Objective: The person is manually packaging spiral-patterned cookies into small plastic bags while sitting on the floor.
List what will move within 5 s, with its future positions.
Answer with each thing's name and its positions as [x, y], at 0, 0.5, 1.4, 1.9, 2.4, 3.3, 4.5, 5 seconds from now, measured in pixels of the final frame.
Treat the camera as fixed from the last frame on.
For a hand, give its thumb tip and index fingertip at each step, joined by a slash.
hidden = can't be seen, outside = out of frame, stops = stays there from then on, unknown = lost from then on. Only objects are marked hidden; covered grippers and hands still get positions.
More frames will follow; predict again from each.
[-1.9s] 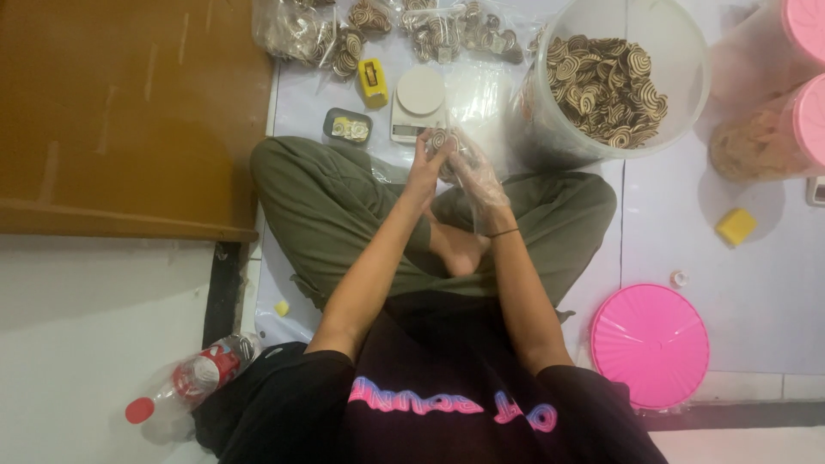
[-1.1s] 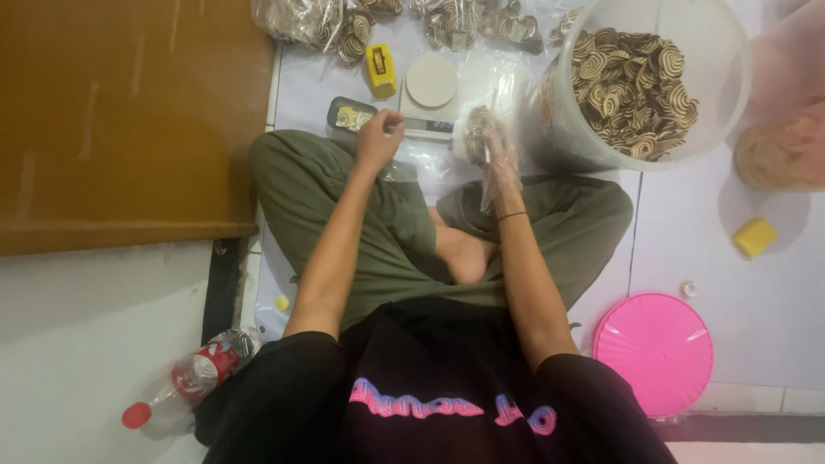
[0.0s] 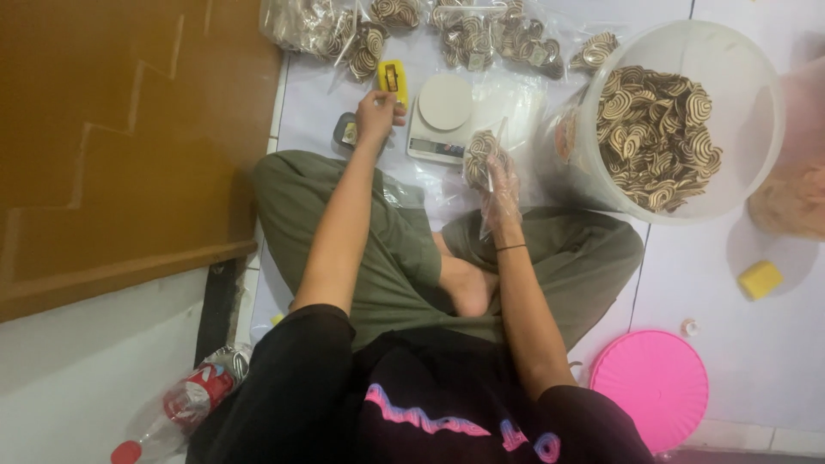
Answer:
left hand: [391, 97]/[390, 97] [390, 94]/[390, 95] [397, 100]/[391, 102] [401, 108]/[397, 108] [430, 120]/[427, 117] [476, 161]/[472, 156] [470, 158]/[467, 125] [480, 159]/[457, 110]
right hand: [486, 146]/[504, 143] [485, 152]/[498, 142] [487, 153]/[499, 141] [487, 155]/[501, 144] [484, 148]/[499, 137] [470, 157]/[491, 139] [475, 172]/[486, 149] [476, 169]/[485, 148]

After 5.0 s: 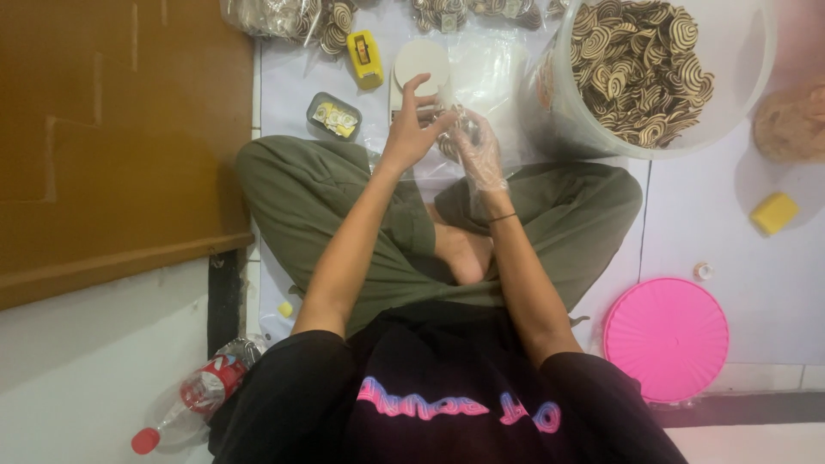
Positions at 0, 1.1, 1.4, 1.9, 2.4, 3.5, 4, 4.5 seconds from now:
filled clear bag of spiral cookies: [452, 131] [432, 120] [395, 89] [306, 31] outside outside outside outside
filled clear bag of spiral cookies: [264, 15] [264, 15] [264, 15] [264, 15] [264, 15] outside outside [256, 7]
left hand: [456, 122]/[427, 76] [424, 106]/[409, 81] [409, 111]/[385, 77] [299, 42]/[286, 26] [258, 16]/outside [253, 9]/[248, 10] [271, 29]/[268, 27] [280, 33]/[273, 43]
right hand: [450, 133]/[459, 111] [431, 117]/[445, 93] [398, 89]/[421, 67] [309, 38]/[328, 17] [277, 15]/outside [306, 6]/[298, 1] outside [260, 6]/outside

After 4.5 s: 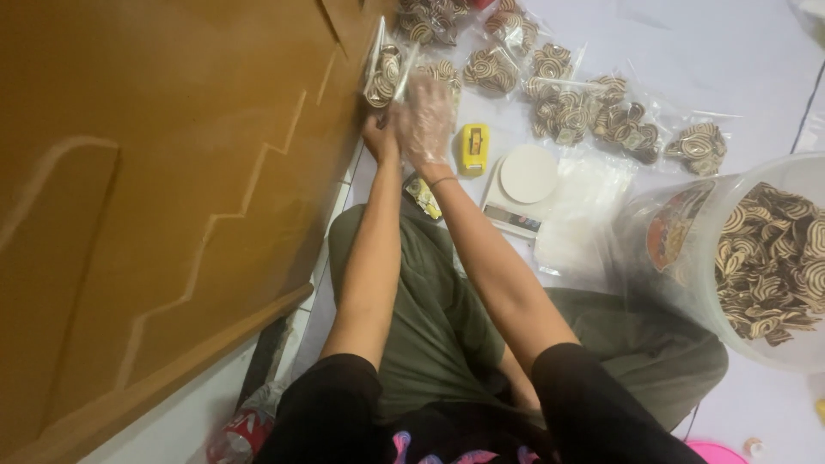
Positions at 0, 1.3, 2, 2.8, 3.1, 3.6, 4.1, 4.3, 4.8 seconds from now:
filled clear bag of spiral cookies: [425, 80] [461, 174] stops
filled clear bag of spiral cookies: [383, 77] [414, 163] stops
empty clear plastic bag: [580, 213] [580, 213] [562, 236] [560, 236] [566, 215] [553, 215] stops
left hand: [397, 109]/[385, 111] [554, 267]/[552, 242] [546, 245]/[547, 216] [563, 256]/[558, 244] [554, 239]/[561, 214] [526, 227]/[523, 214] [521, 223]/[519, 211] [516, 216]/[514, 211] [525, 220]/[508, 223]
right hand: [399, 100]/[408, 69] [577, 260]/[582, 238] [594, 250]/[596, 231] [587, 266]/[584, 262] [583, 267]/[604, 238] [587, 264]/[587, 261] [605, 249]/[609, 247] [606, 253]/[609, 248] [608, 267]/[631, 257]

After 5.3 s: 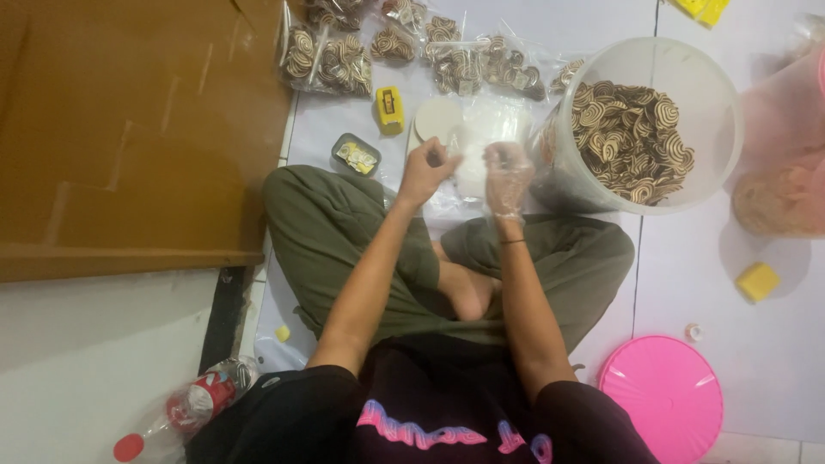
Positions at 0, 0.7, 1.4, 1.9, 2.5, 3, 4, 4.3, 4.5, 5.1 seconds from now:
empty clear plastic bag: [470, 148] [481, 148] [478, 149] [474, 142] [481, 151] [495, 158] [482, 160] [492, 152] [495, 156] [509, 154]
left hand: [462, 157]/[444, 164] [468, 163]/[456, 144] [446, 132]/[454, 133] [429, 118]/[439, 134] [449, 148]/[450, 153] [502, 174]/[489, 164] [459, 157]/[481, 159] [470, 148]/[492, 130] [476, 139]/[493, 139] [498, 142]/[516, 118]
right hand: [489, 148]/[489, 150] [503, 139]/[509, 136] [484, 169]/[498, 153] [495, 163]/[514, 146] [495, 170]/[507, 169] [511, 158]/[523, 163] [571, 121]/[573, 109] [564, 123]/[571, 115] [573, 131]/[572, 120] [622, 74]/[619, 77]

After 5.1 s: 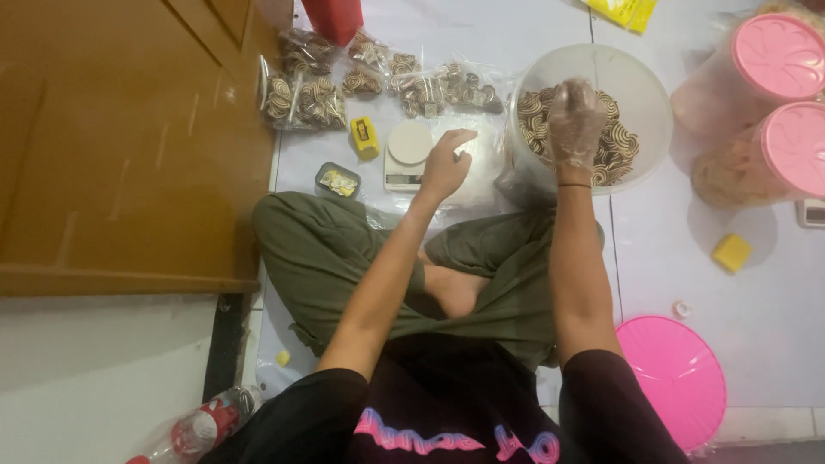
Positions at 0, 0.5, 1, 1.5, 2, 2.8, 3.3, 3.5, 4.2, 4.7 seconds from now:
left hand: [463, 159]/[475, 136] [470, 167]/[476, 136] [455, 163]/[464, 137] [458, 162]/[461, 128] [474, 162]/[471, 128] [463, 167]/[461, 128] [461, 165]/[463, 128] [460, 161]/[462, 127] [469, 161]/[475, 122] [470, 158]/[480, 121]
right hand: [559, 86]/[557, 89] [486, 154]/[480, 146] [539, 147]/[541, 125] [543, 150]/[539, 144] [534, 116]/[533, 107] [524, 153]/[527, 124] [508, 168]/[516, 136] [502, 172]/[509, 141] [519, 165]/[521, 145] [508, 127]/[510, 110]

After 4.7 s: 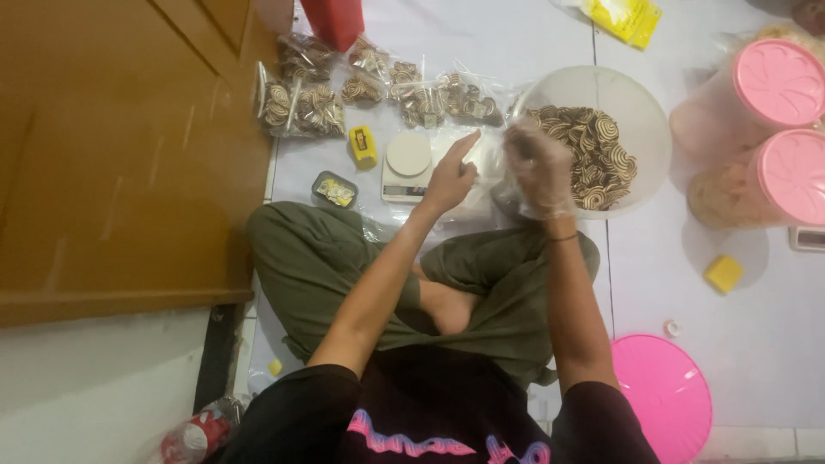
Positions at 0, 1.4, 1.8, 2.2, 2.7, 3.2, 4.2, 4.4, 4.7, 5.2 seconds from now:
right hand: [506, 138]/[508, 121] [548, 162]/[544, 149] [547, 163]/[552, 131] [546, 162]/[554, 155] [552, 158]/[557, 156] [551, 160]/[560, 161] [529, 128]/[528, 124] [487, 147]/[484, 142] [492, 148]/[488, 135] [529, 153]/[529, 145]

